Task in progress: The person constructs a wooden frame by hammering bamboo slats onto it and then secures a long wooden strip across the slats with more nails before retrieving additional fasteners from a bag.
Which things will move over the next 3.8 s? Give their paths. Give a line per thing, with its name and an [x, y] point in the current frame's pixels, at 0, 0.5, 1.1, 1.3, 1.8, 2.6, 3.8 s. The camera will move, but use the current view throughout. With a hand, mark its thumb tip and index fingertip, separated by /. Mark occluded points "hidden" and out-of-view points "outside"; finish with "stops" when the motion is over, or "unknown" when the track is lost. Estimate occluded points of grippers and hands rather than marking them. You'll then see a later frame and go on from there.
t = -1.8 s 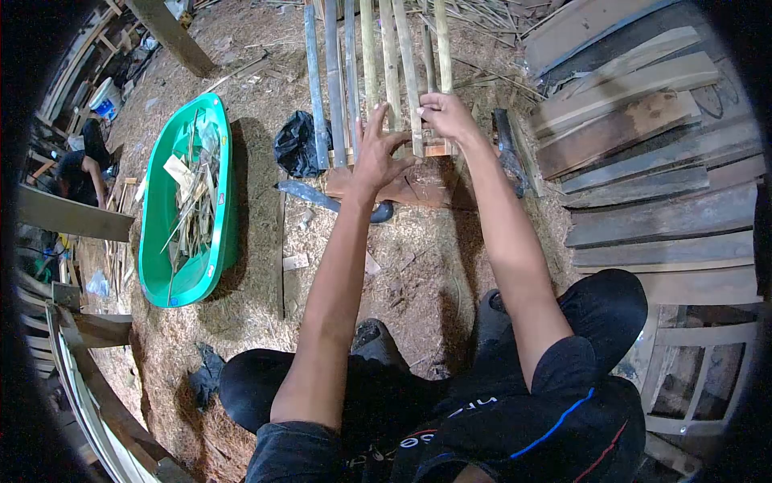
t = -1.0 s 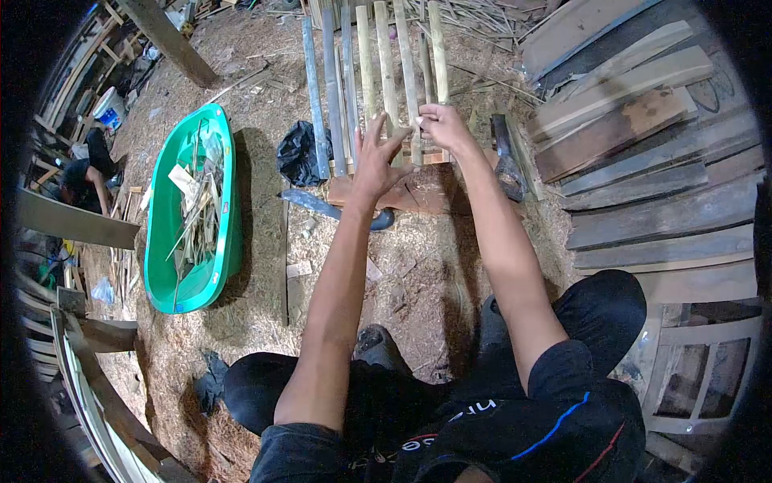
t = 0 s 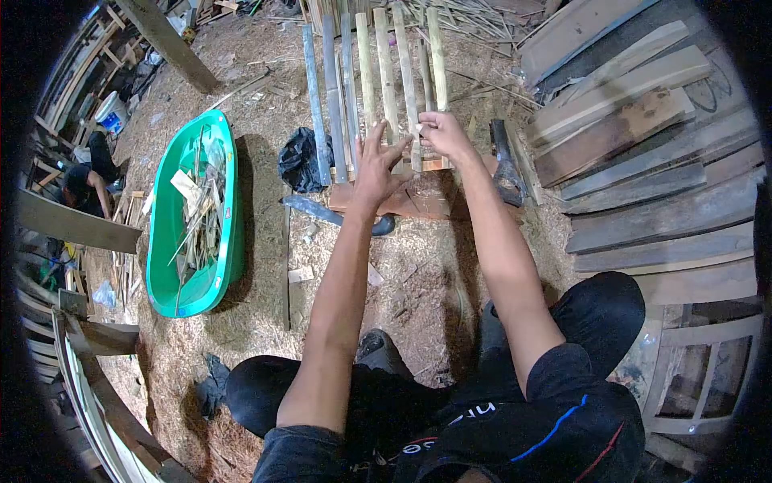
loose pale bamboo slat: [408, 82] [408, 82] [424, 79] [451, 78] [466, 92] [464, 91] [379, 181]
wooden frame with bamboo slats: [372, 100] [371, 101] [372, 100] [384, 112] [387, 109] [384, 97] [384, 97]
left hand: [415, 177]/[411, 136] [414, 176]/[410, 137] [410, 164]/[405, 130] [404, 145]/[401, 128] [333, 133]/[311, 137] [353, 135]/[343, 132] [304, 174]/[303, 167]
right hand: [414, 126]/[413, 120] [416, 126]/[414, 121] [426, 113]/[424, 105] [451, 106]/[450, 96] [444, 125]/[450, 130] [443, 122]/[448, 120] [322, 166]/[319, 164]

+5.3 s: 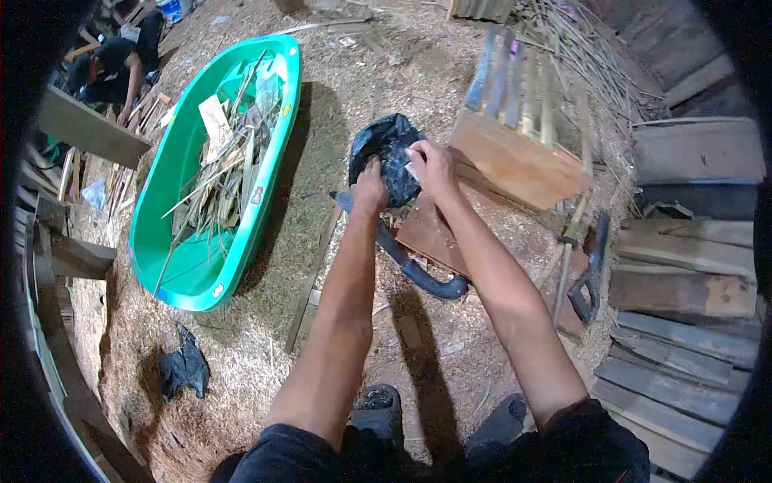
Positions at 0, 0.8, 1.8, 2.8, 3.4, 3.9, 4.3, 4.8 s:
wooden-handled hammer: [563, 275] [563, 275] [549, 274] [536, 280] [535, 281] [530, 279] [466, 250] [443, 233]
left hand: [382, 177]/[374, 154] [506, 270]/[508, 265] [502, 255]/[500, 255] [536, 279]/[537, 270] [538, 283]/[538, 274] [519, 267]/[518, 262] [410, 193]/[407, 189] [386, 161]/[386, 154]
right hand: [409, 150]/[413, 147] [507, 276]/[507, 268] [543, 280]/[544, 281] [541, 273]/[537, 279] [539, 277]/[535, 283] [528, 275]/[525, 278] [458, 254]/[458, 260] [436, 231]/[437, 232]

